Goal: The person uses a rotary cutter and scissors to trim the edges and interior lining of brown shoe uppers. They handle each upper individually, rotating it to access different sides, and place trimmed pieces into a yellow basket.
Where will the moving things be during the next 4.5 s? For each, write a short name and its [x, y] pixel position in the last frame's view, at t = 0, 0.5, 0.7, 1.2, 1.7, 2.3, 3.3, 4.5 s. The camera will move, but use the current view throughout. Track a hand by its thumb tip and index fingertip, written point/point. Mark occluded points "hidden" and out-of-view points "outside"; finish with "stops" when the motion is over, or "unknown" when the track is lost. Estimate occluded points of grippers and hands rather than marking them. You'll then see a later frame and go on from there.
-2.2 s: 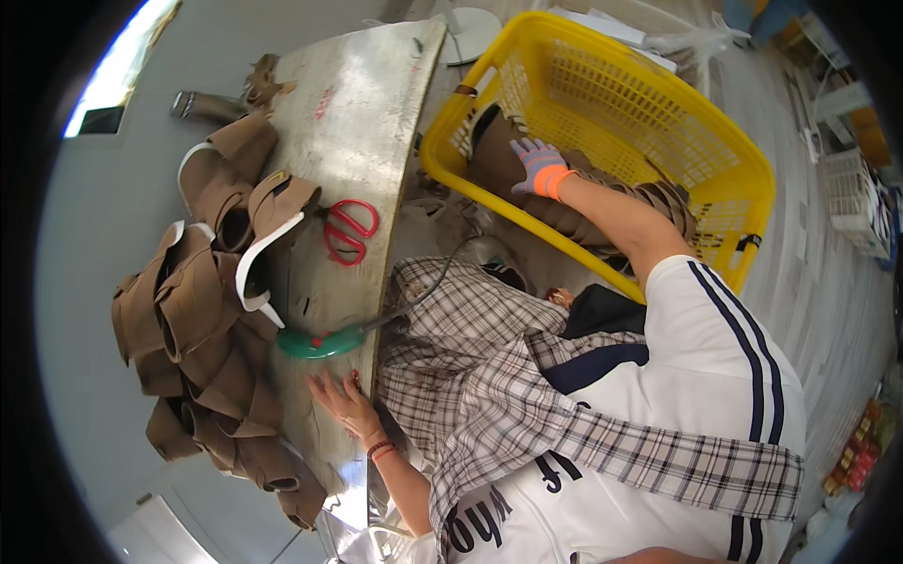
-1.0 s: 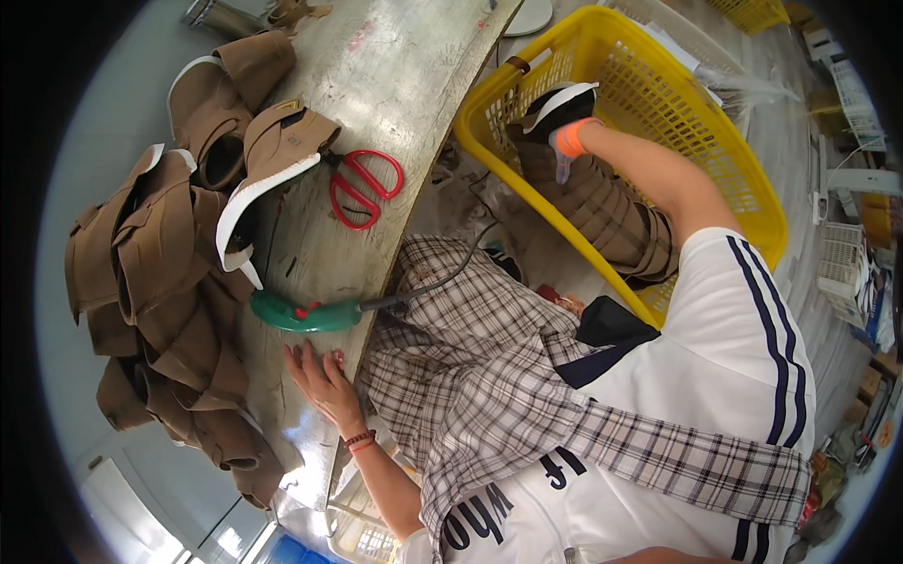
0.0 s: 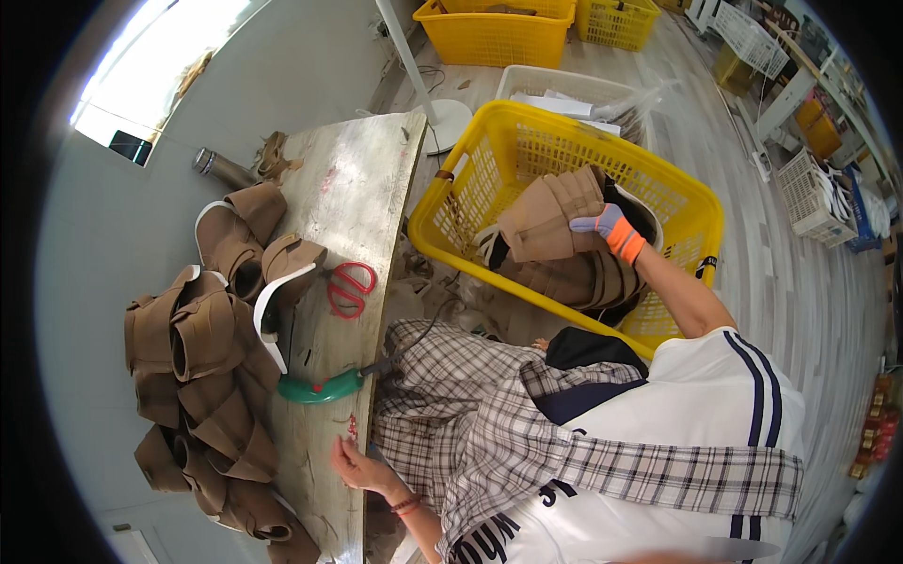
stack of brown shoe uppers: [562, 216] [402, 301] [382, 374] [392, 437] [409, 456] [392, 518] [372, 492] [361, 481]
green corded rotary cutter: [320, 388] [320, 388] [320, 388] [320, 388] [320, 388] [318, 373] [376, 420] [355, 442]
left hand: [346, 442]/[339, 435] [390, 419]/[366, 384] [366, 486]/[346, 438] [383, 532]/[358, 480] [428, 561]/[389, 526] outside [421, 537]/[400, 530] [445, 489]/[433, 483]
right hand: [574, 223]/[578, 215] [451, 377]/[415, 325] [448, 433]/[388, 397] [478, 503]/[396, 500] [302, 403]/[327, 423] [338, 375]/[328, 354] [406, 439]/[373, 408] [386, 465]/[360, 429]

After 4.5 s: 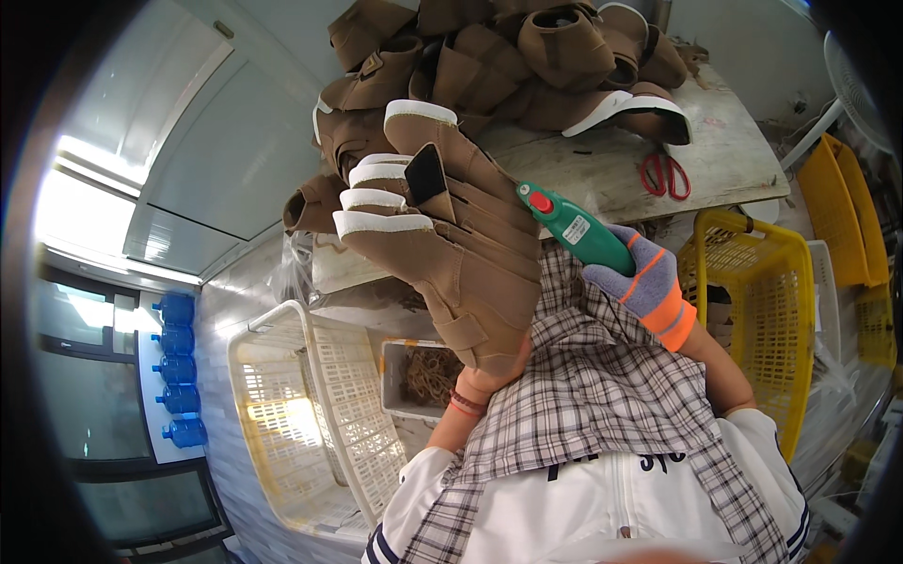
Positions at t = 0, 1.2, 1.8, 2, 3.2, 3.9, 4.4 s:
stack of brown shoe uppers: [459, 247] [467, 239] [475, 240] [480, 240] [432, 168] outside outside
green corded rotary cutter: [576, 230] [582, 224] [579, 213] [589, 193] [657, 234] [658, 229] [632, 225]
left hand: [520, 340]/[526, 325] [521, 336]/[532, 322] [525, 342]/[537, 326] [521, 344]/[528, 326] [418, 287]/[369, 232] outside outside
right hand: [585, 273]/[599, 232] [586, 269]/[608, 234] [583, 254]/[604, 229] [594, 231]/[610, 212] [652, 268]/[665, 245] [653, 262]/[667, 239] [631, 259]/[644, 236]

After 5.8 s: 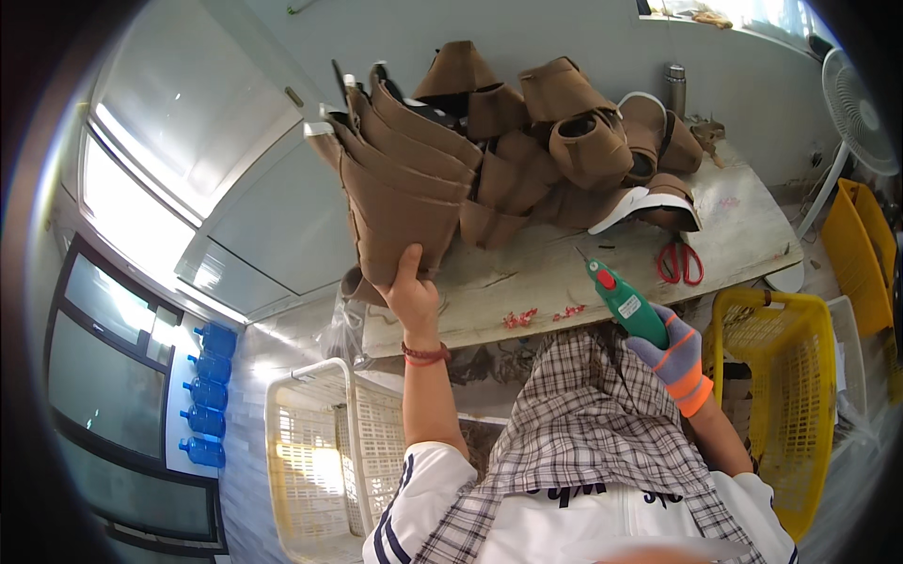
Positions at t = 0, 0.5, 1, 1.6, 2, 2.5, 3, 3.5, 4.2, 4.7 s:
stack of brown shoe uppers: [404, 180] [457, 260] [475, 260] [498, 264] [504, 263] [511, 276] [440, 103] [465, 31] [454, 198] [494, 211]
green corded rotary cutter: [629, 306] [642, 299] [615, 288] [617, 265] [619, 252] [619, 239] [660, 256] [667, 265] [623, 258] [624, 257]
left hand: [412, 252]/[380, 235] [447, 335]/[421, 314] [505, 346]/[489, 328] [525, 360]/[508, 337] [523, 375]/[518, 353] [527, 382]/[517, 359] [442, 172]/[425, 149] [467, 54]/[452, 38] [471, 271]/[441, 243] [522, 298]/[508, 276]
right hand: [629, 343]/[643, 307] [641, 340]/[654, 302] [620, 328]/[632, 299] [621, 301]/[629, 288] [622, 287]/[629, 280] [621, 274]/[625, 270] [662, 286]/[665, 281] [669, 295]/[674, 287] [622, 299]/[635, 275] [623, 302]/[639, 273]

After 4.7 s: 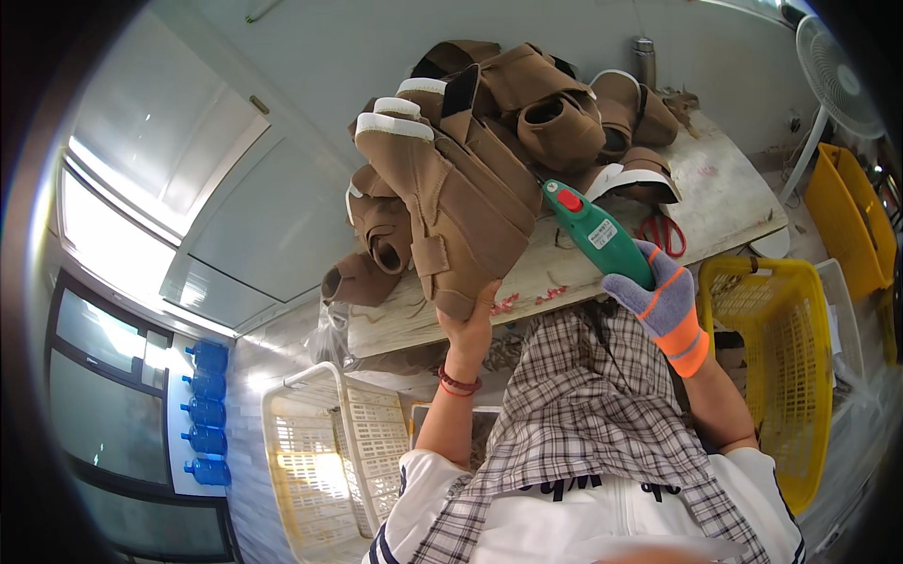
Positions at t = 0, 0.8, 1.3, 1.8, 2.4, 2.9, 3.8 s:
stack of brown shoe uppers: [460, 200] [473, 211] [482, 217] [485, 232] [386, 34] [322, 62] [464, 230]
green corded rotary cutter: [600, 235] [604, 248] [605, 231] [600, 231] [627, 250] [617, 251] [577, 272]
left hand: [498, 286]/[481, 265] [509, 301]/[498, 286] [514, 319]/[505, 298] [515, 334]/[498, 309] [395, 68]/[366, 70] [337, 79]/[317, 73] [501, 302]/[488, 284]
right hand: [602, 282]/[617, 250] [608, 289]/[620, 259] [607, 270]/[617, 254] [604, 271]/[614, 251] [625, 293]/[636, 268] [618, 293]/[630, 267] [585, 316]/[603, 275]

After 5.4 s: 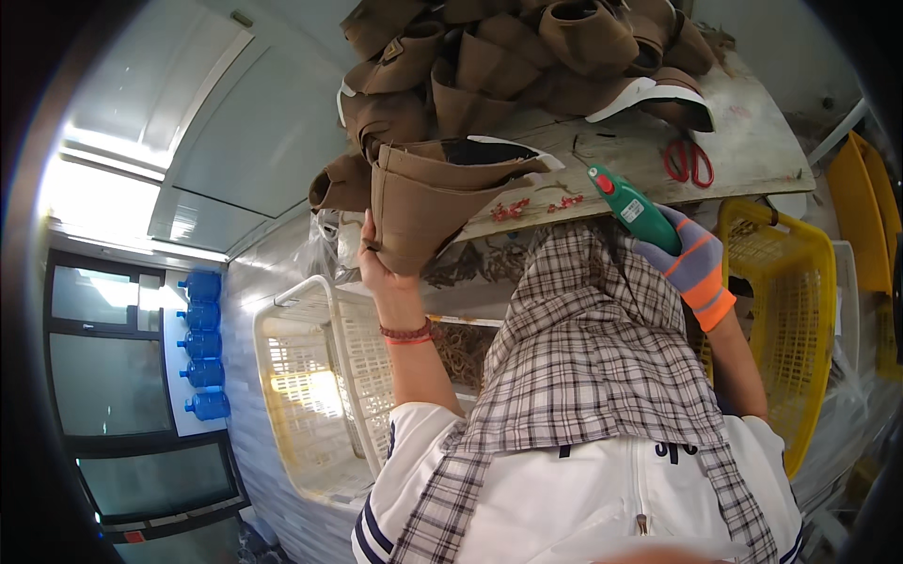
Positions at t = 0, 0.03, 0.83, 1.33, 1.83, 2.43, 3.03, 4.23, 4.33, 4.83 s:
stack of brown shoe uppers: [435, 197] [434, 198] [541, 233] [427, 156] [557, 261] [559, 269] stops
green corded rotary cutter: [634, 211] [637, 214] [757, 139] [716, 97] stops
red-handled scissors: [686, 158] [686, 158] [686, 158] [686, 158] [686, 158] [698, 179] [673, 242] [630, 225] [624, 224] [613, 209]
left hand: [360, 228]/[369, 207] [359, 229]/[368, 208] [450, 249]/[474, 243] [382, 247]/[376, 217] [471, 247]/[499, 239] [471, 265]/[488, 265] [472, 258]/[489, 254] stops
right hand: [638, 249]/[655, 208] [642, 252]/[658, 211] [746, 146]/[760, 142] [776, 228]/[780, 221] [674, 188]/[677, 180] [698, 193]/[712, 181] [667, 249]/[679, 231] [645, 238]/[651, 216] [643, 237]/[646, 214] [631, 215]/[642, 202]

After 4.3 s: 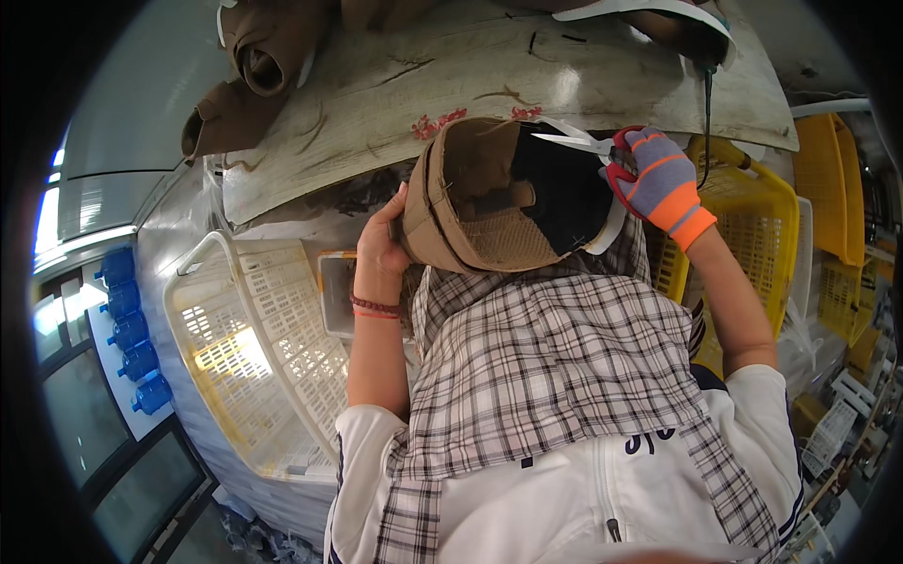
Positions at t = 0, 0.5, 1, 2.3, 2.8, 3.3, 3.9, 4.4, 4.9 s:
red-handled scissors: [600, 149] [584, 128] [612, 156] [532, 145] [531, 145] [533, 149] [546, 159] [539, 158] [539, 156]
right hand: [617, 166]/[625, 139] [603, 137]/[618, 123] [611, 194]/[633, 155] [570, 143]/[567, 127] [566, 160]/[554, 120] [565, 149]/[564, 133] [569, 174]/[572, 145] [567, 173]/[567, 145] [566, 157]/[571, 141]

